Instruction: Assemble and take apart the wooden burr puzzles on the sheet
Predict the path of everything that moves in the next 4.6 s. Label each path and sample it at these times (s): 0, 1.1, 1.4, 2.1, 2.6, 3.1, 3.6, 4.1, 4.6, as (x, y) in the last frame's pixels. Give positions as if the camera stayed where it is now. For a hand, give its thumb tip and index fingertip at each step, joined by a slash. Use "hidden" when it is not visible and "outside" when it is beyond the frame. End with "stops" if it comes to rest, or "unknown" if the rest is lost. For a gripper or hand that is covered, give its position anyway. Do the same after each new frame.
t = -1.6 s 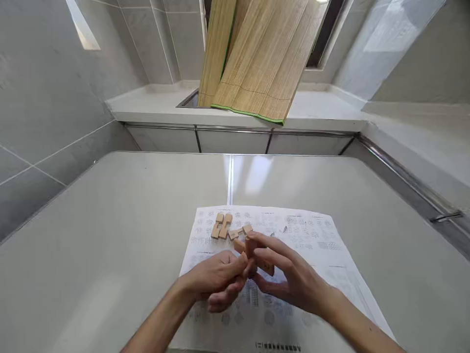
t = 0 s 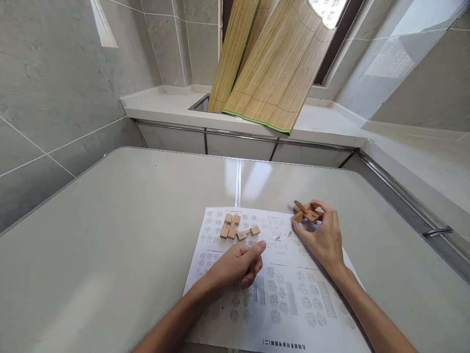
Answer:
light notched wooden puzzle piece: (226, 226) (226, 226) (236, 225) (244, 227) (242, 215) (242, 211) (240, 213) (244, 221) (246, 219)
light notched wooden puzzle piece: (234, 227) (234, 227) (240, 227) (251, 228) (253, 228) stops
light notched wooden puzzle piece: (248, 233) (248, 233) (253, 233) (258, 243) (268, 231) (271, 227) stops
left hand: (267, 241)/(253, 275) (239, 235)/(231, 210) (244, 250)/(248, 215) (239, 239)/(245, 222) (241, 220)/(236, 214) (239, 218)/(239, 212) (241, 221)/(234, 217) (240, 229)/(241, 222) (251, 234)/(251, 231)
right hand: (297, 221)/(313, 203) (274, 245)/(263, 232) (272, 248)/(259, 236) (271, 246)/(263, 238) (277, 236)/(274, 231) (278, 233)/(277, 230) stops

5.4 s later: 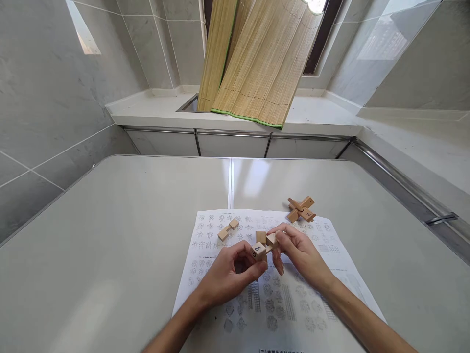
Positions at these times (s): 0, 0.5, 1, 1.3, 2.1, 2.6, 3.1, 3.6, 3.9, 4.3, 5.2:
light notched wooden puzzle piece: (228, 229) (228, 229) (228, 229) (228, 229) (228, 229) (228, 229) (228, 229) (246, 252) (245, 256) (259, 246) (274, 240)
light notched wooden puzzle piece: (261, 242) (258, 246) (262, 253) (262, 254) (262, 256) (258, 251) (225, 225) (239, 231) (238, 231) (240, 233) (245, 236)
light notched wooden puzzle piece: (264, 247) (258, 247) (259, 249) (259, 250) (257, 249) (255, 243) (223, 221) (236, 227) (234, 228) (236, 228) (242, 231)
left hand: (269, 263)/(255, 269) (268, 264)/(259, 268) (271, 273)/(268, 271) (270, 275)/(266, 276) (271, 280)/(263, 242) (270, 273)/(258, 241) (238, 228)/(226, 216) (249, 241)/(238, 222) (248, 240)/(237, 222) (251, 243)/(238, 221) (257, 251)/(243, 225)
right hand: (277, 232)/(269, 239) (266, 245)/(269, 247) (266, 242)/(269, 249) (265, 243)/(258, 246) (264, 241)/(257, 248) (268, 237)/(259, 241) (265, 238)/(260, 242) (262, 252)/(249, 233) (256, 263)/(247, 240) (260, 252)/(253, 241) (276, 227)/(266, 226)

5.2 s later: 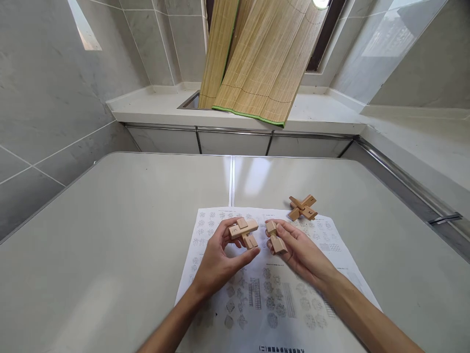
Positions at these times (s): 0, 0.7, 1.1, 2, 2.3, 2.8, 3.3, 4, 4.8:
light notched wooden puzzle piece: (275, 237) (266, 236) (266, 247) (263, 251) (262, 247) hidden hidden hidden hidden
light notched wooden puzzle piece: (246, 233) (250, 237) (259, 247) (260, 245) (259, 247) hidden hidden hidden hidden
light notched wooden puzzle piece: (243, 228) (246, 231) (255, 241) (254, 247) (254, 246) hidden hidden hidden hidden
light wooden burr puzzle: hidden hidden hidden hidden hidden (276, 216) (283, 209) stops
left hand: (258, 248)/(244, 222) (260, 254)/(249, 222) (264, 266)/(261, 231) (266, 264)/(264, 230) (263, 266)/(262, 230) (251, 244)/(247, 228) (251, 244)/(251, 236) (249, 254)/(259, 257) (248, 246)/(257, 243)
right hand: (277, 225)/(267, 224) (273, 234)/(259, 228) (272, 243)/(253, 235) (267, 240)/(264, 250) (266, 239)/(271, 262) (278, 221)/(275, 226) (273, 229)/(269, 230) (258, 258)/(258, 264) (257, 254)/(257, 260)

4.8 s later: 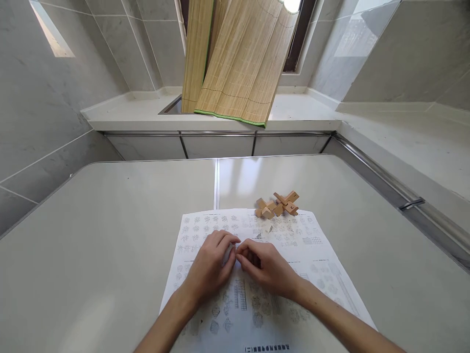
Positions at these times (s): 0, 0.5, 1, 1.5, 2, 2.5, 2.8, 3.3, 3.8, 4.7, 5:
left hand: (232, 251)/(241, 247) (203, 204)/(204, 203) (205, 208)/(207, 208) stops
right hand: (240, 258)/(240, 265) (240, 255)/(241, 260) (239, 250)/(242, 258) (241, 249)/(244, 257) (242, 251)/(245, 258) (244, 250)/(246, 256) (244, 251)/(246, 257) (245, 248)/(248, 254) (248, 239)/(250, 246) (297, 203)/(287, 212) (295, 204)/(295, 216)

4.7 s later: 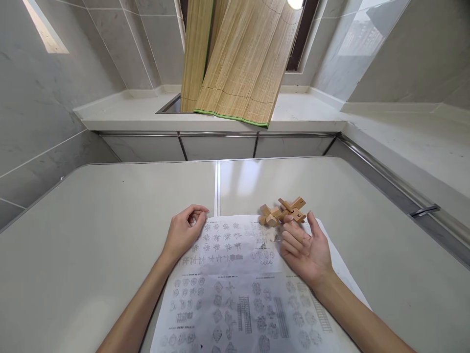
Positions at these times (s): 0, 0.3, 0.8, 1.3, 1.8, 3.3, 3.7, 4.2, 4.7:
dark wooden cross burr puzzle: (292, 210) (293, 209) (288, 210) (287, 209) (287, 210) (247, 265) (243, 256) (240, 253) (244, 255)
left hand: (206, 215)/(208, 215) (206, 215)/(208, 215) (205, 215)/(208, 215) (205, 215)/(208, 216) (206, 216)/(209, 216) (249, 331)/(254, 242) (257, 303)/(242, 229) (252, 280)/(236, 227) (261, 288)/(242, 231)
right hand: (306, 212)/(295, 222) (303, 212)/(304, 225) (293, 216)/(304, 234) (292, 209)/(291, 228) (290, 207)/(288, 228) (250, 277)/(256, 292) (250, 262)/(251, 275) (256, 253)/(248, 246) (255, 254)/(250, 254)

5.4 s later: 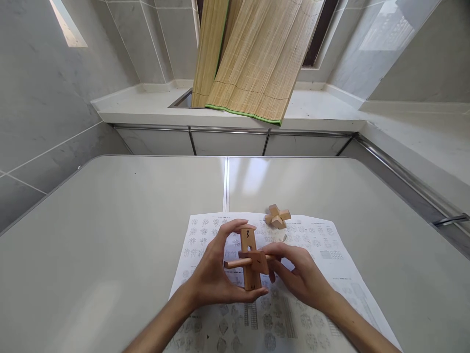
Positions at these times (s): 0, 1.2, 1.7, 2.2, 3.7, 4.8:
dark wooden cross burr puzzle: (251, 260) (252, 246) (252, 243) (262, 230) (251, 244) (235, 264)
dark flat wooden puzzle piece: hidden (254, 253) (250, 249) (225, 220) (207, 217) (207, 217)
left hand: (265, 293)/(249, 224) (265, 287)/(251, 220) (256, 263)/(241, 216) (232, 230)/(222, 205) (228, 227)/(232, 220) (236, 233)/(224, 245)
right hand: (268, 259)/(258, 261) (271, 252)/(263, 251) (273, 252)/(264, 249) (280, 243)/(272, 238) (269, 252)/(261, 251) (253, 281)/(251, 284)

